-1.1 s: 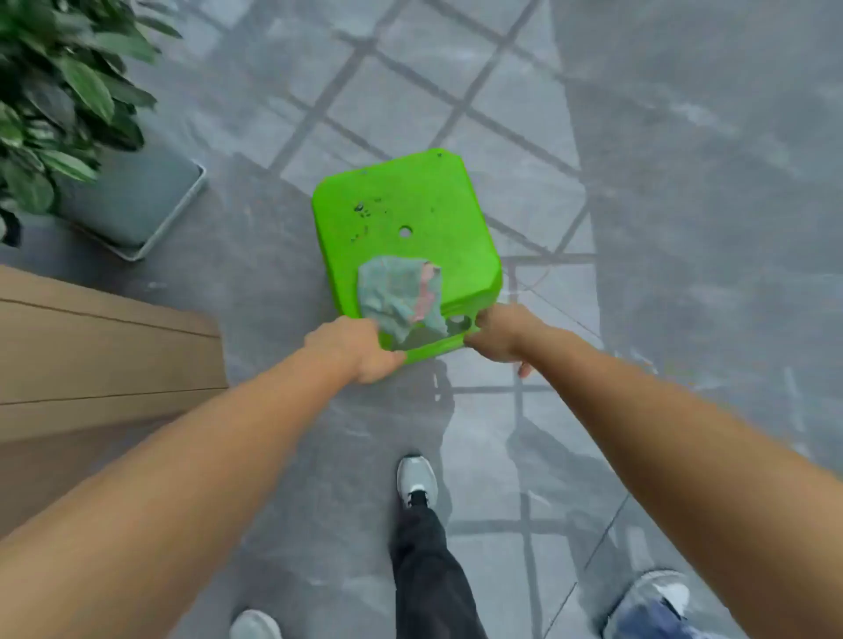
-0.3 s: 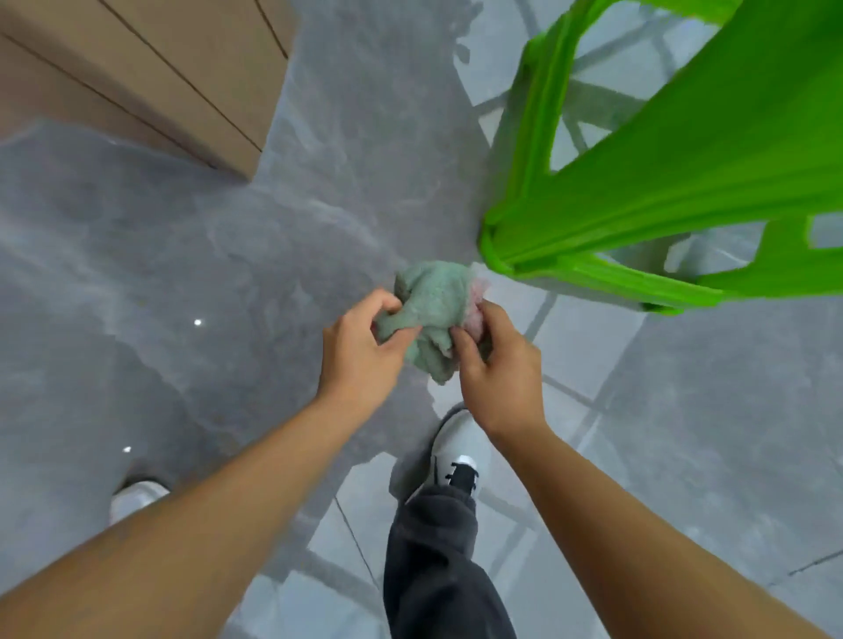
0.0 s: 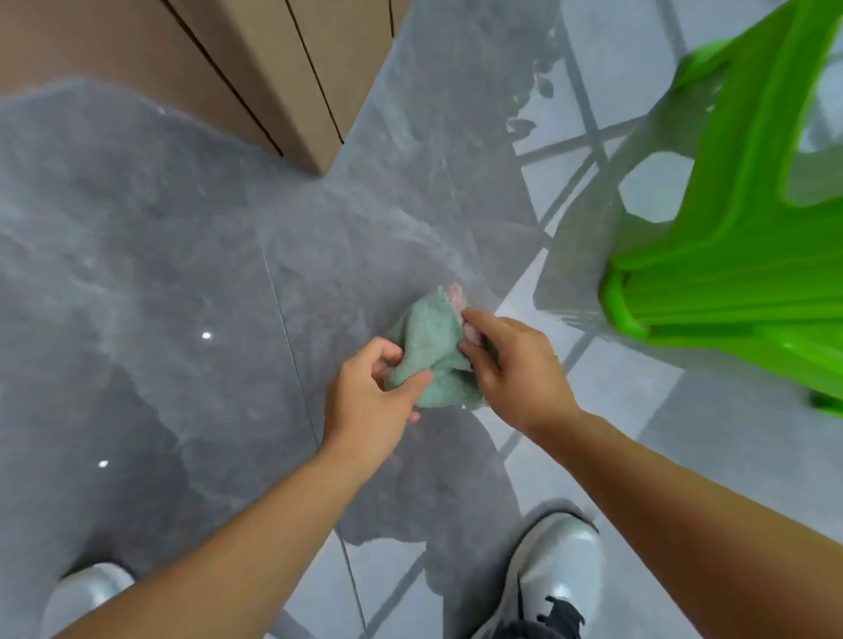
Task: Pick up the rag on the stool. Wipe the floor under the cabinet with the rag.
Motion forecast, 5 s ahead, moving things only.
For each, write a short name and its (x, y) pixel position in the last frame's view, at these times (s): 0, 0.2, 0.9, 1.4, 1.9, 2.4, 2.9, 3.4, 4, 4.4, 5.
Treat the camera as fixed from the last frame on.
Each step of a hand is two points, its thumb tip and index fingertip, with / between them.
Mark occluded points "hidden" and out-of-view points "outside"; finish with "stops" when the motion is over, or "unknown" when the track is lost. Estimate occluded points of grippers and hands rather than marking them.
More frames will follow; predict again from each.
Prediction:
green and pink rag: (437, 348) (399, 223) (347, 166) (335, 167) (416, 11) (359, 127) (405, 40) (297, 210) (161, 157) (66, 121) (249, 217)
left hand: (426, 376)/(418, 367) (391, 252)/(372, 247) (355, 288)/(232, 258) (373, 297)/(243, 263) (372, 304)/(247, 274) (371, 295)/(244, 264) (363, 299)/(243, 267) (367, 297)/(247, 268) (219, 280)/(148, 300) (218, 286)/(151, 304) (216, 281)/(141, 299)
right hand: (465, 338)/(459, 320) (434, 212)/(427, 192) (350, 217)/(327, 171) (294, 274)/(310, 207) (430, 41)/(423, 53) (315, 167)/(358, 100) (368, 81)/outside (299, 267)/(296, 179) (156, 213)/(123, 159) (73, 176)/(32, 130) (273, 276)/(234, 233)

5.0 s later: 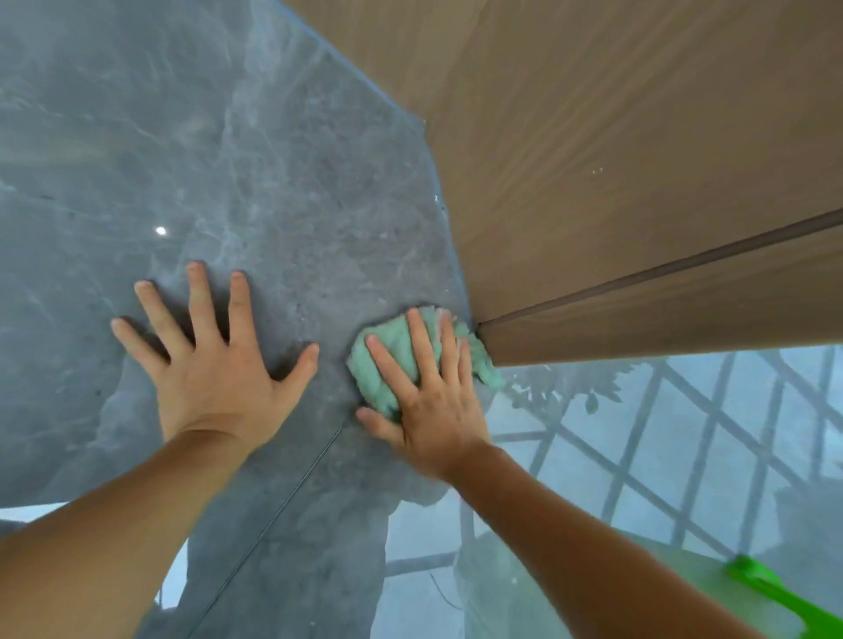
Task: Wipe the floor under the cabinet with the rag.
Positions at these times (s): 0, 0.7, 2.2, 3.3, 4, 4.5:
green and pink rag: (412, 356) (410, 334) (471, 394) (536, 405) (393, 183) (411, 298)
left hand: (311, 345)/(233, 280) (316, 346)/(236, 282) (359, 395)/(276, 341) (362, 392)/(288, 346) (349, 409)/(275, 368) (327, 383)/(278, 342)
right hand: (361, 405)/(375, 335) (360, 387)/(374, 317) (454, 473)/(437, 405) (408, 411)/(505, 368) (307, 194)/(336, 165) (345, 367)/(359, 303)

